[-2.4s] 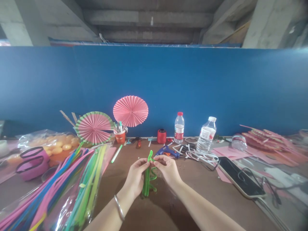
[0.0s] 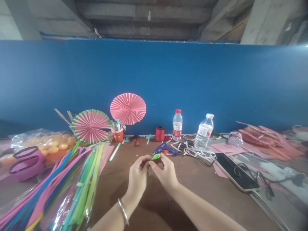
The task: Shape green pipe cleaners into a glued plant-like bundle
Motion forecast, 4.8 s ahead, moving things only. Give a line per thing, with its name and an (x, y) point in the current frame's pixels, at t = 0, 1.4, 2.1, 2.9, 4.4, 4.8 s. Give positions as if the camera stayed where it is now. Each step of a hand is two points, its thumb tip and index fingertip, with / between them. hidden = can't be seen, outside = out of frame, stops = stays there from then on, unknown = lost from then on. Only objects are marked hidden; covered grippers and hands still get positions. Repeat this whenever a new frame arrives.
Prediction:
green pipe cleaner bundle: (154, 159) (151, 158) (154, 157) (155, 158) (149, 173) (148, 172)

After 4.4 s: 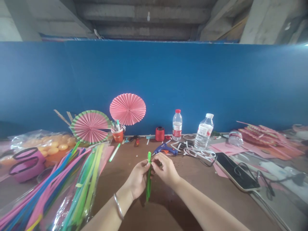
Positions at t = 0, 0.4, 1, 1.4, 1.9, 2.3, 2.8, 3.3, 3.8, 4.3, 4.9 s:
green pipe cleaner bundle: (149, 173) (148, 172) (148, 171) (150, 167) (152, 165) (153, 176) (148, 171) (154, 173) (150, 172) (147, 171) (145, 169)
left hand: (154, 163)/(154, 163) (152, 161)/(150, 163) (151, 160)/(150, 161) (149, 161)/(149, 161) (149, 163)/(150, 161) (148, 164)/(153, 161) (146, 160)/(147, 158) (150, 163)/(150, 161) (151, 164)/(151, 162) (151, 164)/(148, 167) (151, 162)/(150, 165)

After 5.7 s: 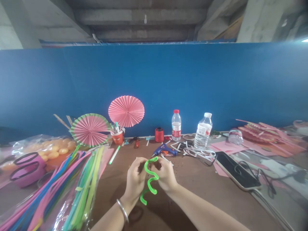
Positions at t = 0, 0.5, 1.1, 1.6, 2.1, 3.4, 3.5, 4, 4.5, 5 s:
green pipe cleaner bundle: (149, 174) (150, 174) (151, 169) (151, 165) (147, 168) (147, 176) (147, 176) (148, 178) (149, 178) (153, 172)
right hand: (152, 166)/(150, 168) (152, 162)/(149, 165) (148, 167)/(148, 161) (151, 164)/(149, 165) (155, 163)/(152, 166) (154, 164)/(151, 166) (154, 165)/(151, 167) (155, 166)/(151, 167) (155, 165)/(153, 167) (154, 164)/(155, 167)

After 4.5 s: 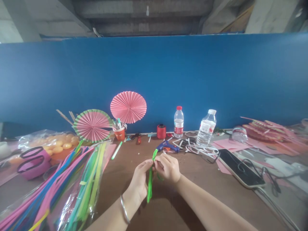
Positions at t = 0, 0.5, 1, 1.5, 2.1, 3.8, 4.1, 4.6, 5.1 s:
green pipe cleaner bundle: (151, 173) (155, 168) (147, 168) (155, 165) (151, 165) (157, 169) (148, 167) (153, 171) (151, 171)

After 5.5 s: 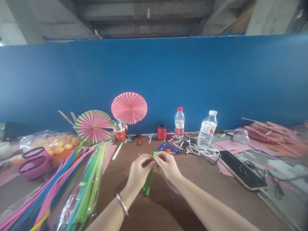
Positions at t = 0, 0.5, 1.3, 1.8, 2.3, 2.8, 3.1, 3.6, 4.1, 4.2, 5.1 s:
green pipe cleaner bundle: (151, 172) (151, 172) (151, 160) (154, 160) (152, 167) (154, 166) (153, 165) (154, 166) (150, 166) (151, 165) (148, 170)
left hand: (154, 162)/(156, 161) (155, 161)/(156, 163) (152, 162)/(153, 165) (152, 161)/(152, 164) (152, 158)/(154, 160) (151, 159)/(153, 160) (150, 160)/(152, 161) (148, 158)/(151, 158) (148, 156)/(150, 154) stops

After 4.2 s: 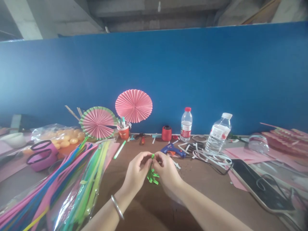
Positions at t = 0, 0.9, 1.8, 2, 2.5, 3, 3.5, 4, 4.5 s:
green pipe cleaner bundle: (153, 170) (149, 176) (151, 172) (151, 173) (152, 173) (152, 172) (153, 170) (151, 169) (151, 166)
left hand: (151, 160)/(152, 157) (152, 160)/(151, 157) (147, 162)/(149, 163) (148, 163)/(149, 164) (148, 163)/(149, 165) (150, 164)/(150, 166) (149, 161)/(149, 163) (148, 162)/(149, 166) (147, 164)/(148, 166)
right hand: (154, 162)/(154, 164) (156, 164)/(155, 164) (155, 164)/(154, 165) (155, 165)/(154, 165) (156, 168)/(154, 167) (156, 169)/(155, 169) (155, 161)/(156, 163) (154, 162)/(155, 165) (154, 164)/(153, 168)

